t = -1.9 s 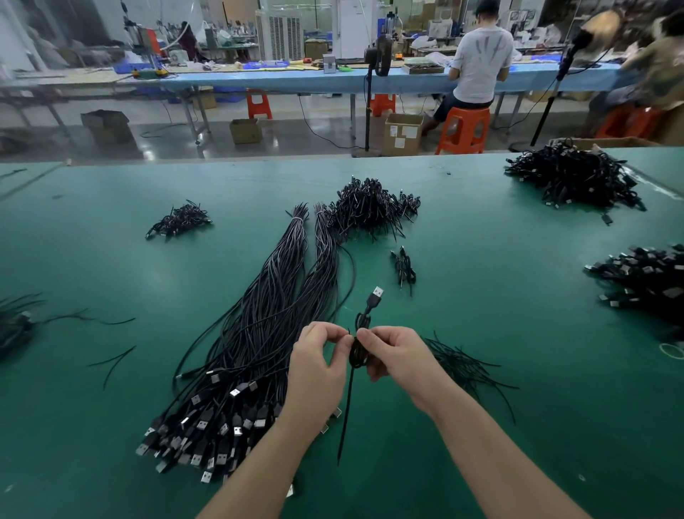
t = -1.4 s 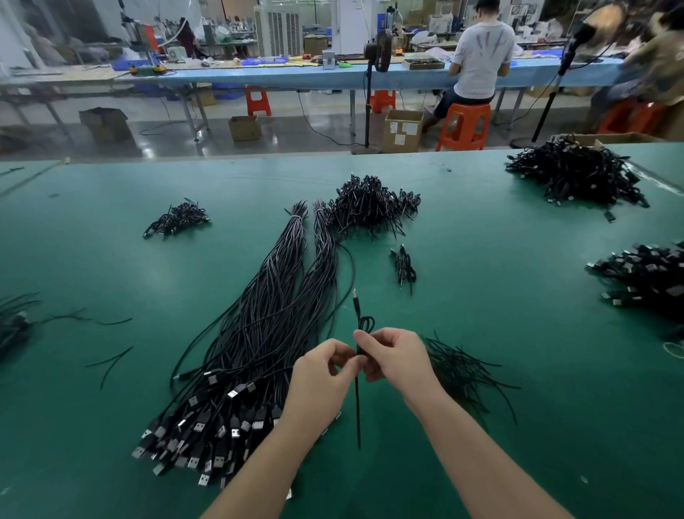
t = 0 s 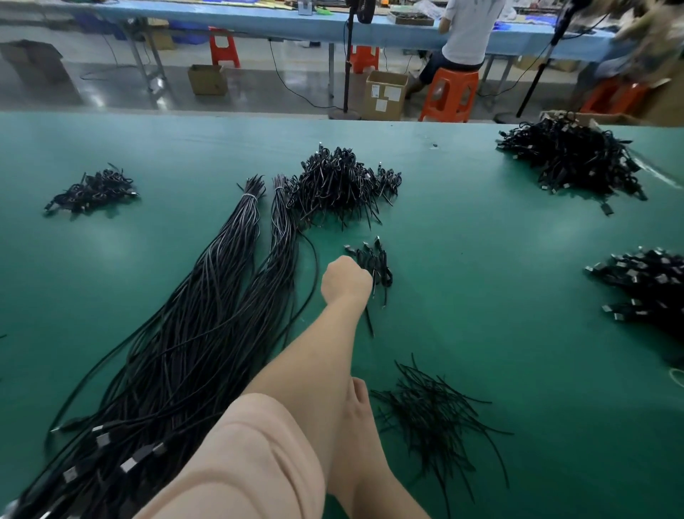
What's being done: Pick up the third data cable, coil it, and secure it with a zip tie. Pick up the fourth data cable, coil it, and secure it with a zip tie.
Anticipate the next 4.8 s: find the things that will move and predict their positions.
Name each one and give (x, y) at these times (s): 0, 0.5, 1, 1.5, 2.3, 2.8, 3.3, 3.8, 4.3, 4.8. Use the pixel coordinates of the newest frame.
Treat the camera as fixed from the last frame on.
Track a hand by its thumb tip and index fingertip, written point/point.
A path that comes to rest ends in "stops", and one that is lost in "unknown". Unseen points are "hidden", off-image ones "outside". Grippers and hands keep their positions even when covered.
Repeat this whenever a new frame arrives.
black USB data cable: hidden hidden hidden hidden (290, 375) (278, 353) (277, 345) (293, 368) (329, 446) (274, 422)
left hand: (353, 278)/(353, 279) (334, 267)/(343, 264) (225, 366)/(221, 330) (221, 351)/(227, 331) (221, 347)/(227, 331) (227, 352)/(222, 317) (290, 337)/(297, 330) (302, 362)/(302, 372) (288, 468)/(317, 372) (309, 354)/(316, 385)
right hand: outside/(239, 514) (304, 415)/(310, 388) (301, 412)/(307, 385) (268, 417)/(247, 380) (300, 418)/(284, 420) (286, 396)/(269, 394) (261, 315)/(233, 360) (511, 154)/(447, 188) (379, 207)/(350, 253) (344, 254)/(322, 274)

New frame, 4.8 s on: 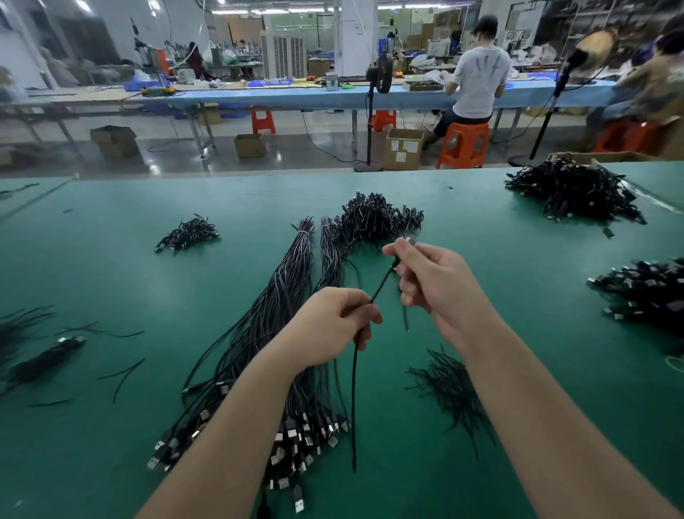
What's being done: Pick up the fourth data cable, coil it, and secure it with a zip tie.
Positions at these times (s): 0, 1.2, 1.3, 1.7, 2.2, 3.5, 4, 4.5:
black USB data cable: (357, 342) (385, 370) (390, 349) (366, 317) (329, 323) (317, 318) (334, 329) (325, 314)
left hand: (374, 307)/(379, 325) (329, 260)/(362, 265) (320, 259)/(354, 263) (358, 331)/(376, 346) (312, 298)/(332, 291) (312, 287)/(344, 295) (330, 326)/(351, 329) (316, 300)/(334, 290)
right hand: (394, 243)/(381, 256) (367, 313)/(360, 379) (364, 323)/(382, 355) (364, 292)/(363, 317) (335, 320)/(337, 347) (360, 297)/(382, 312) (345, 293)/(346, 311) (336, 297)/(341, 320)

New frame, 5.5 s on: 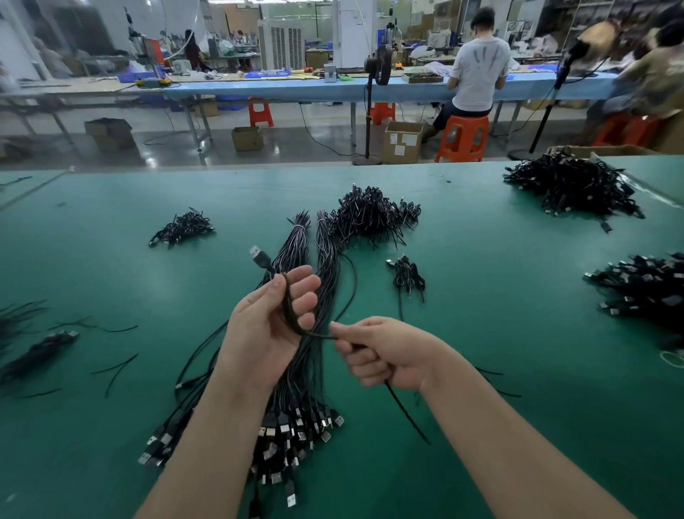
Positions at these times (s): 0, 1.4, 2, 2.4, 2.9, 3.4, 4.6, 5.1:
black USB data cable: (294, 318) (324, 313) (306, 315) (320, 321) (335, 320) (344, 327) (349, 360) (361, 354)
left hand: (287, 279)/(311, 274) (320, 306)/(343, 311) (297, 279)/(310, 275) (318, 291)/(336, 288) (338, 307)/(358, 308) (342, 315)/(350, 325) (351, 338)/(347, 354) (349, 330)/(344, 335)
right hand: (325, 325)/(345, 348) (334, 299)/(333, 325) (323, 343)/(321, 364) (325, 350)/(318, 326) (325, 344)/(329, 312) (345, 333)/(341, 347) (347, 353)/(339, 371) (363, 360)/(356, 375)

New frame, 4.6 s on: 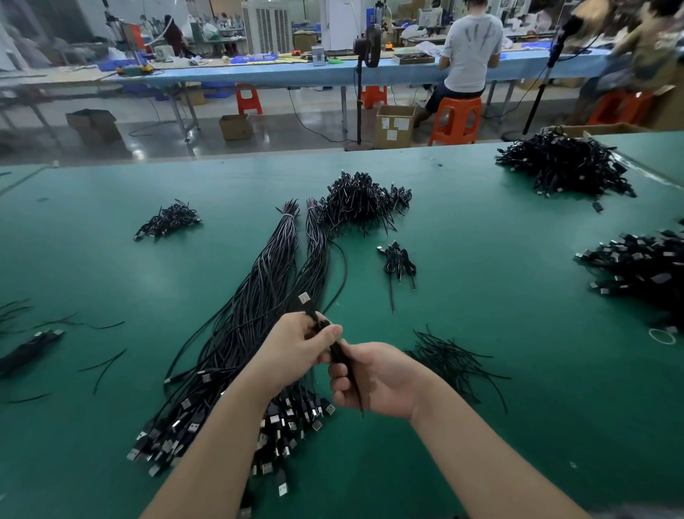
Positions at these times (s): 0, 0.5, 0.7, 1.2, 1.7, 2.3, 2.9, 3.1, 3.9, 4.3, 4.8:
black USB data cable: (337, 349) (350, 342) (351, 353) (333, 357) (336, 357) (332, 358) (355, 348) stops
thin black twist tie: hidden hidden hidden hidden hidden (401, 338) (360, 339) (346, 339) (338, 363) (344, 371) (342, 356)
left hand: (338, 327)/(335, 343) (337, 319)/(332, 324) (349, 303)/(352, 301) (392, 342)/(391, 344) (390, 344)/(394, 347) (391, 331)/(388, 332) (310, 332)/(313, 331) (331, 347)/(333, 348) (326, 357)/(325, 359) (332, 364)/(339, 361) (331, 351)/(331, 356)
right hand: (334, 342)/(325, 361) (353, 349)/(346, 363) (352, 360)/(351, 379) (320, 402)/(334, 388) (345, 392)/(338, 398) (344, 387)/(342, 397) (358, 356)/(358, 375) (357, 356)/(358, 376) (355, 356)/(354, 375) (358, 355)/(355, 375) (357, 357)/(352, 368)

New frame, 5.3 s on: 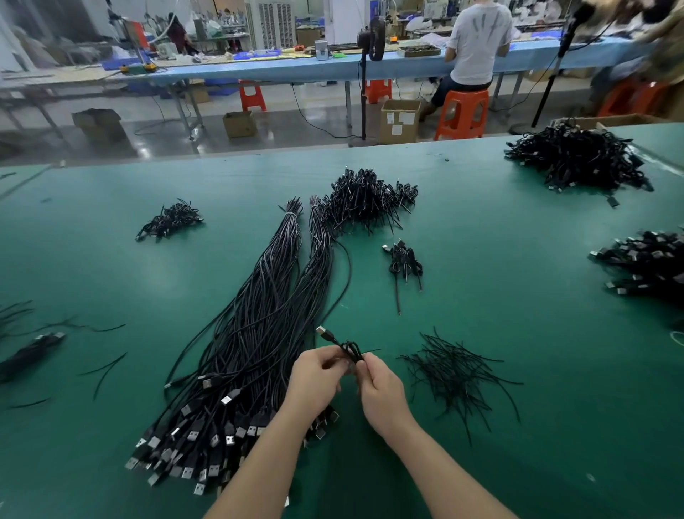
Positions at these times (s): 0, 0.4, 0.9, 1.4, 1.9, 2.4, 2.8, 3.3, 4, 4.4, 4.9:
black USB data cable: (355, 354) (354, 352) (352, 351) (360, 349) (346, 362) (341, 359) (334, 373) (344, 362) (352, 366) (354, 363) (364, 388)
thin black twist tie: (361, 355) (361, 351) (361, 349) (365, 343) (347, 350) (339, 350) (337, 358) (340, 351) (351, 357) (352, 354) hidden
left hand: (345, 357)/(358, 360) (346, 358)/(355, 361) (349, 358)/(353, 365) (339, 374)/(355, 346) (352, 357)/(347, 347) (347, 364)/(337, 363) (347, 372)/(335, 372) (322, 343)/(339, 335) (344, 359)/(350, 353) (348, 365)/(349, 360) (361, 380)/(364, 376)
right hand: (360, 363)/(364, 383) (357, 361)/(349, 376) (354, 358)/(343, 354) (358, 355)/(351, 363) (347, 362)/(339, 375) (347, 362)/(338, 357) (336, 371)/(342, 370) (341, 363)/(341, 371) (350, 372)/(350, 388) (353, 370)/(354, 385) (367, 390)/(368, 387)

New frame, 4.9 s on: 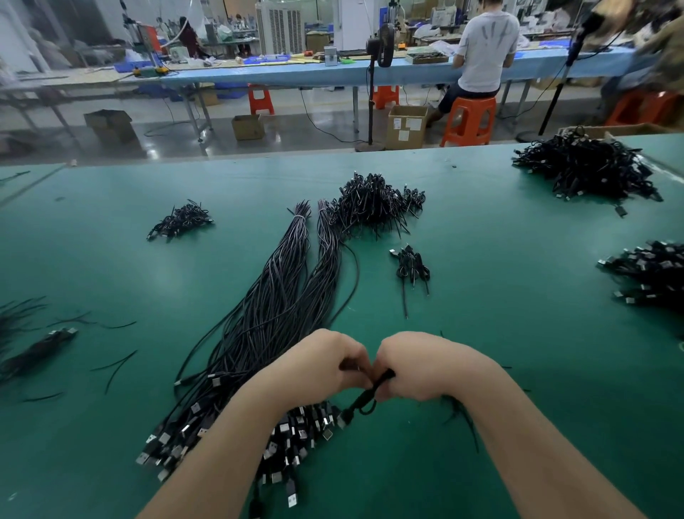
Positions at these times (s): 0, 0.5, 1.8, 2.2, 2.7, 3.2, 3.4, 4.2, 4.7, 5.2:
black USB data cable: (373, 391) (374, 369) (368, 326) (387, 339) (372, 329) (371, 319) (386, 339) (373, 316) (370, 323) (368, 315)
thin black twist tie: hidden hidden (366, 334) (368, 334) (371, 334) (365, 322) (366, 322) (368, 322) (369, 330) (363, 319)
left hand: (370, 382)/(374, 378) (373, 354)/(374, 358) (366, 335)/(362, 342) (363, 330)/(362, 336) (365, 333)/(366, 338) (362, 325)/(363, 329) (369, 330)/(369, 335) (363, 325)/(365, 330) (363, 329)/(367, 334) (357, 323)/(358, 324)
right hand: (376, 392)/(376, 390) (377, 362)/(394, 360) (365, 342)/(359, 324) (384, 308)/(361, 331) (370, 332)/(362, 316) (388, 309)/(374, 307) (376, 314)/(365, 349) (384, 321)/(371, 312) (368, 335)/(358, 323) (388, 309)/(376, 336)

